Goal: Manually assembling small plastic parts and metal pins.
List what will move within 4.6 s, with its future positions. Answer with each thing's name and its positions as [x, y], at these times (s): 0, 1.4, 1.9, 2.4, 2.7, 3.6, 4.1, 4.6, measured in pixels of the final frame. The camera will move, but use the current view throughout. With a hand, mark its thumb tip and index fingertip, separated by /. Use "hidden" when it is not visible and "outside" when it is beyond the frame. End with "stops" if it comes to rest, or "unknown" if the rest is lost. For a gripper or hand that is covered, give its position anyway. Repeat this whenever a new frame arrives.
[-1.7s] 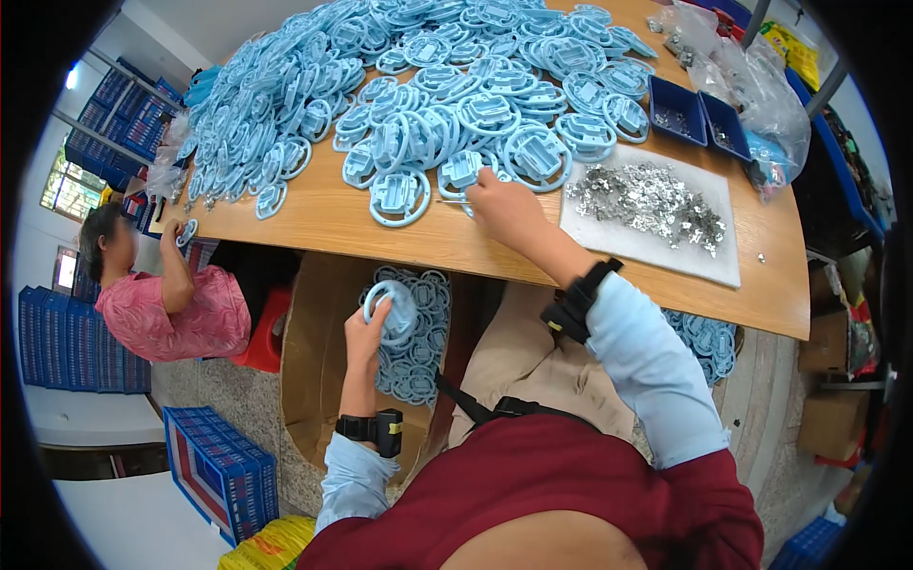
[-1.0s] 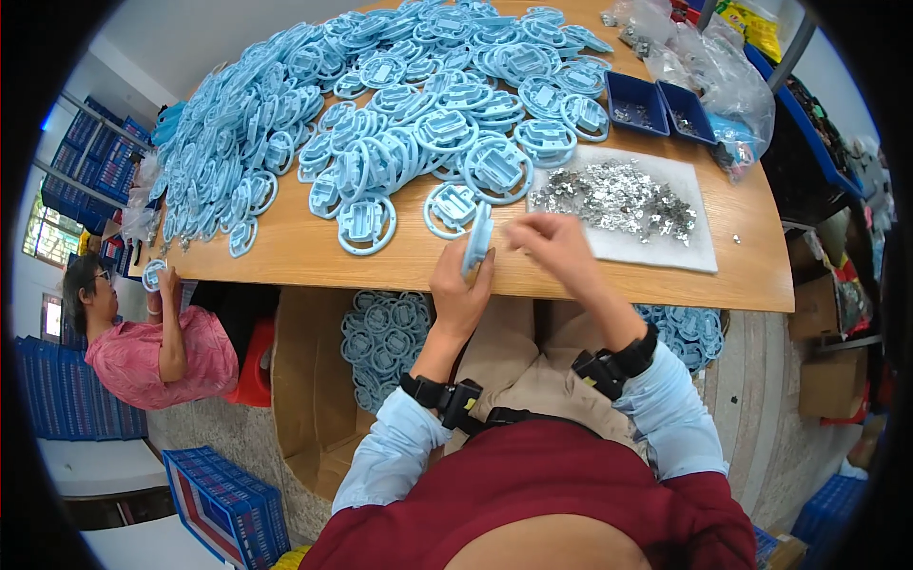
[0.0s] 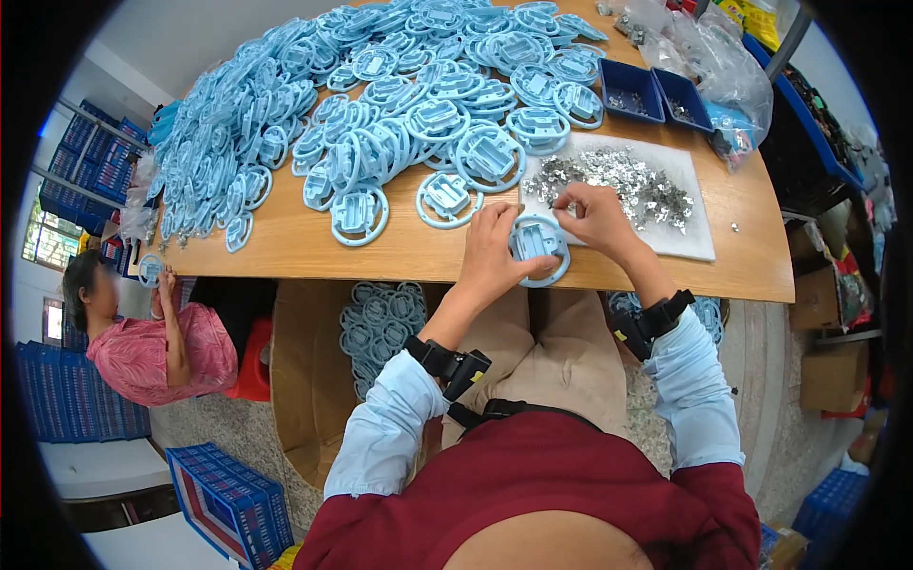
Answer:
light blue plastic ring part: [536, 249] [539, 250] [537, 249] [539, 251] [542, 249] [546, 242] [546, 245] [554, 277]
thin metal pick tool: [565, 208] [539, 212] [538, 227] [554, 210] hidden hidden [583, 228] [579, 227]
left hand: [549, 261]/[518, 211] [542, 269]/[531, 222] [540, 272]/[530, 228] [542, 272]/[533, 228] [547, 268]/[533, 220] [544, 254]/[534, 223] [556, 268]/[536, 218] [551, 255]/[551, 257]
right hand: [560, 214]/[562, 207] [546, 233]/[542, 220] [547, 234]/[545, 225] [549, 230]/[545, 222] [556, 235]/[554, 208] [552, 267]/[546, 234] [569, 234]/[578, 208] [564, 258]/[568, 234]

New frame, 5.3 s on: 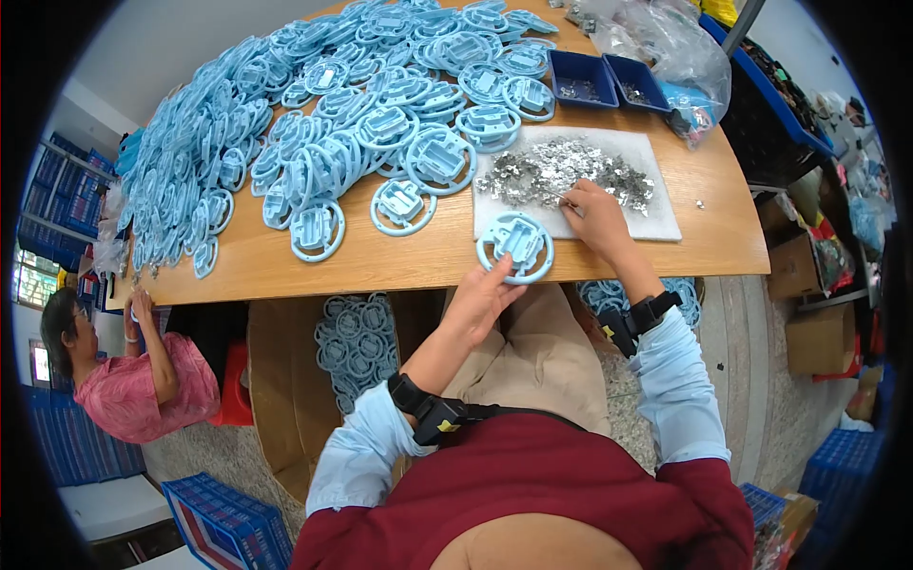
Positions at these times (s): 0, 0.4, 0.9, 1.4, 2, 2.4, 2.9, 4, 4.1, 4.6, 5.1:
light blue plastic ring part: [515, 248] [522, 256] [530, 249] [524, 249] [534, 244] stops
thin metal pick tool: [569, 204] [582, 217] [537, 220] [505, 238] hidden hidden hidden [547, 236] [547, 235] [547, 229] [550, 222]
left hand: [505, 254]/[516, 256] [510, 280]/[501, 240] [539, 273]/[522, 222] [542, 270]/[521, 221] stops
right hand: [568, 206]/[566, 201] [573, 219]/[580, 218] [539, 229]/[541, 223] [539, 251]/[539, 236] [552, 264]/[538, 234] [544, 264]/[539, 232] [606, 216]/[600, 212] [543, 237]/[545, 226] [543, 235]/[544, 223] [544, 235]/[540, 222] [547, 230]/[546, 213]

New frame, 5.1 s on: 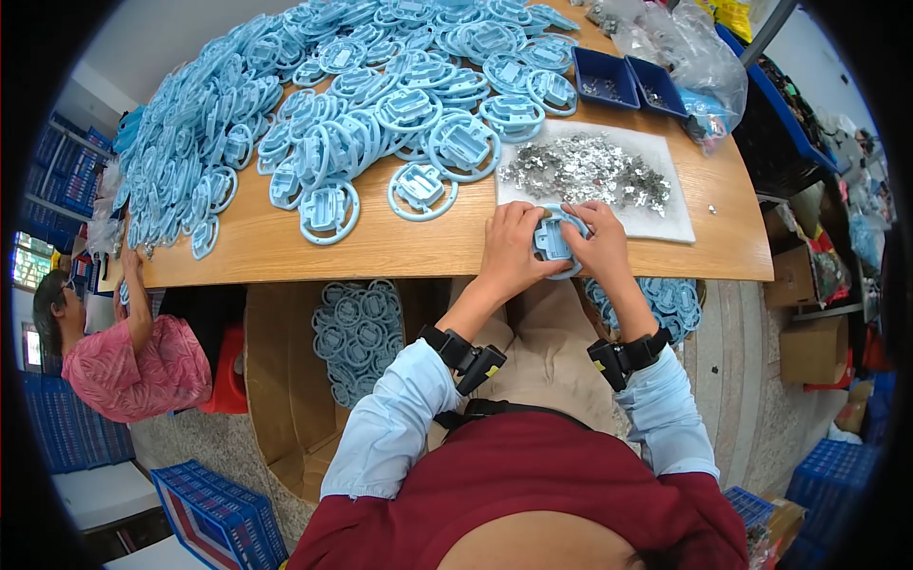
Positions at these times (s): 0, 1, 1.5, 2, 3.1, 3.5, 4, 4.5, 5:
light blue plastic ring part: [556, 239] [544, 257] [350, 326] hidden hidden hidden hidden hidden hidden
light blue plastic ring part: [422, 190] [422, 190] [427, 189] [475, 226] [528, 230] [548, 248] [543, 243] stops
thin metal pick tool: [571, 218] [580, 204] [529, 246] [471, 294] [516, 159] [545, 179] [579, 206] [581, 204] [571, 208]
left hand: [562, 261]/[543, 215] [540, 233]/[548, 236] [346, 323]/[345, 321] [408, 269]/[399, 253] [533, 257]/[521, 199] [551, 272]/[540, 222] [546, 267]/[534, 216] unknown
right hand: [566, 225]/[566, 208] [553, 238]/[556, 216] [436, 248]/[444, 216] [495, 273]/[494, 268] [530, 174]/[531, 169] [572, 201]/[580, 205] [583, 208]/[583, 201] [584, 208]/[585, 202] [558, 226]/[562, 221]

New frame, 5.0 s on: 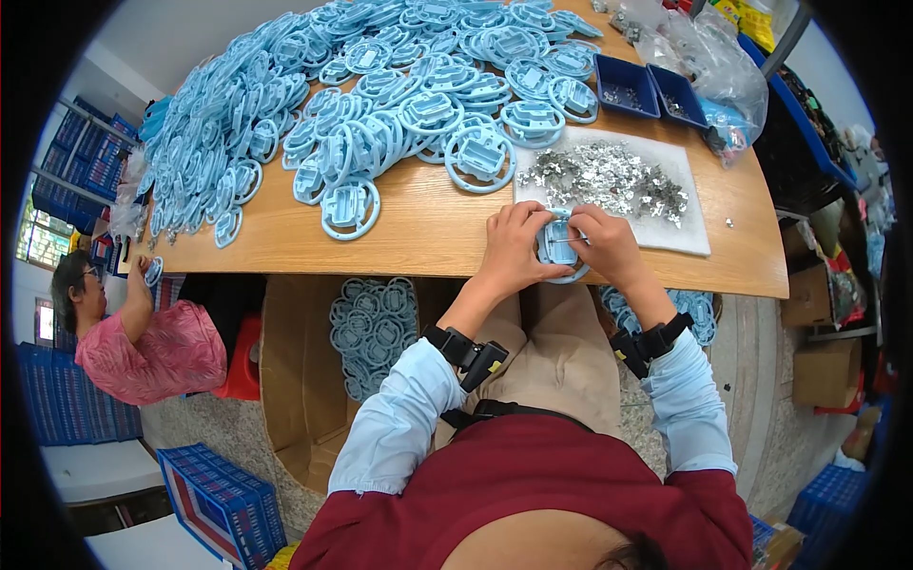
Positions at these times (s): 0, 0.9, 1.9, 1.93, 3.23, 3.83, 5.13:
light blue plastic ring part: [558, 244] [561, 245] [560, 241] [560, 241] [568, 268] [545, 247] [561, 245]
thin metal pick tool: [588, 215] [569, 222] hidden hidden [592, 227] [599, 218] [577, 222]
left hand: [563, 268]/[553, 217] [565, 266]/[554, 215] [561, 264]/[554, 218] [561, 265]/[554, 217] [562, 256]/[562, 256] [526, 252]/[536, 253] [568, 271]/[547, 225]
right hand: [574, 232]/[578, 227] [573, 228]/[569, 216] [578, 263]/[564, 230] [577, 263]/[564, 231] [579, 252]/[583, 230] [598, 222]/[597, 217] [571, 224]/[572, 220]

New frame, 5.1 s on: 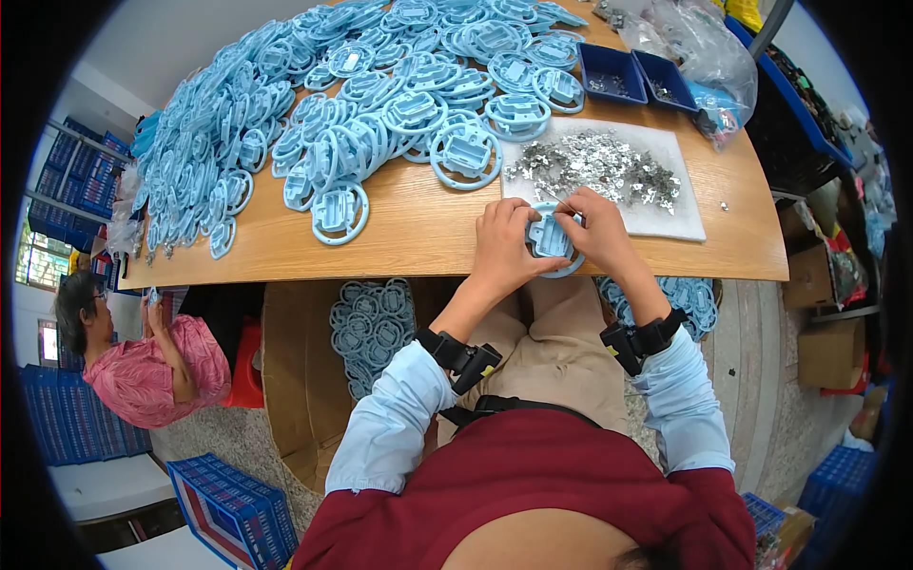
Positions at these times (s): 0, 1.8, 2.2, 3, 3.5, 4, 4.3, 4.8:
light blue plastic ring part: [551, 238] [555, 233] [557, 231] [569, 243] stops
left hand: [560, 264]/[536, 219] [561, 261]/[549, 210] [559, 254]/[548, 210] [579, 269]/[555, 215] [581, 267]/[557, 217] [578, 267]/[558, 219] stops
right hand: [561, 216]/[561, 211] [574, 254]/[563, 225] [569, 249]/[562, 222] [609, 210]/[610, 206] [584, 222]/[578, 212] [578, 221]/[577, 215] [582, 224]/[581, 218] [575, 234]/[580, 230]

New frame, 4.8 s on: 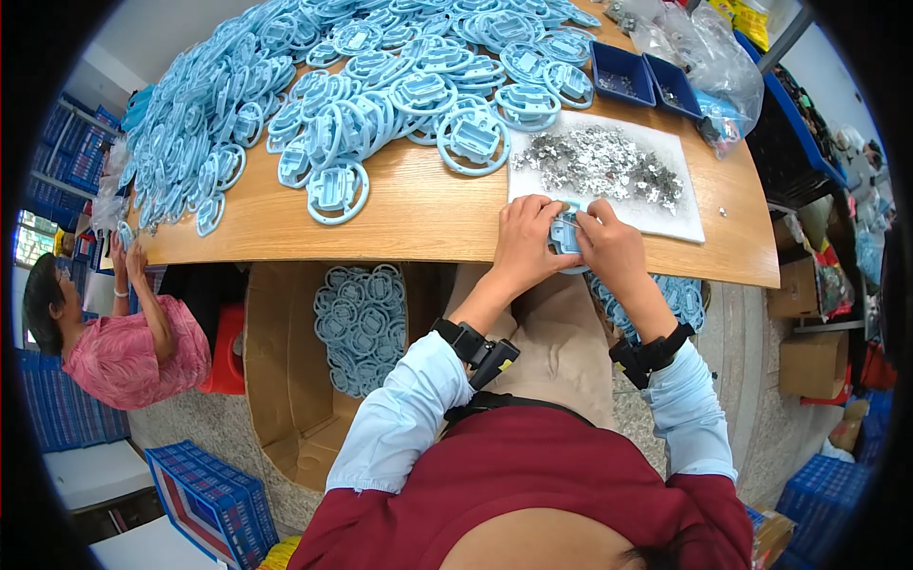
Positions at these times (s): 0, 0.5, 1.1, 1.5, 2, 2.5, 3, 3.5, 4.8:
light blue plastic ring part: [568, 234] [565, 234] [572, 233] [570, 235] [567, 240] [557, 242] [552, 246] [539, 228] hidden
thin metal pick tool: [571, 212] [570, 220] [571, 217] [571, 215] [572, 213] [594, 196] [590, 202] [554, 289] [522, 273]
left hand: [578, 255]/[563, 208] [573, 253]/[563, 206] [576, 253]/[564, 206] [578, 257]/[561, 205] [576, 257]/[560, 204] [564, 234]/[547, 207] [548, 218]/[555, 219] [505, 251]/[527, 222] [336, 214]/[294, 211]
right hand: [580, 227]/[584, 224] [580, 226]/[578, 215] [591, 246]/[581, 222] [581, 218]/[585, 201] [575, 216]/[577, 203] [569, 225]/[571, 201] [564, 231]/[567, 205] [564, 260]/[569, 258] [538, 266]/[535, 259]

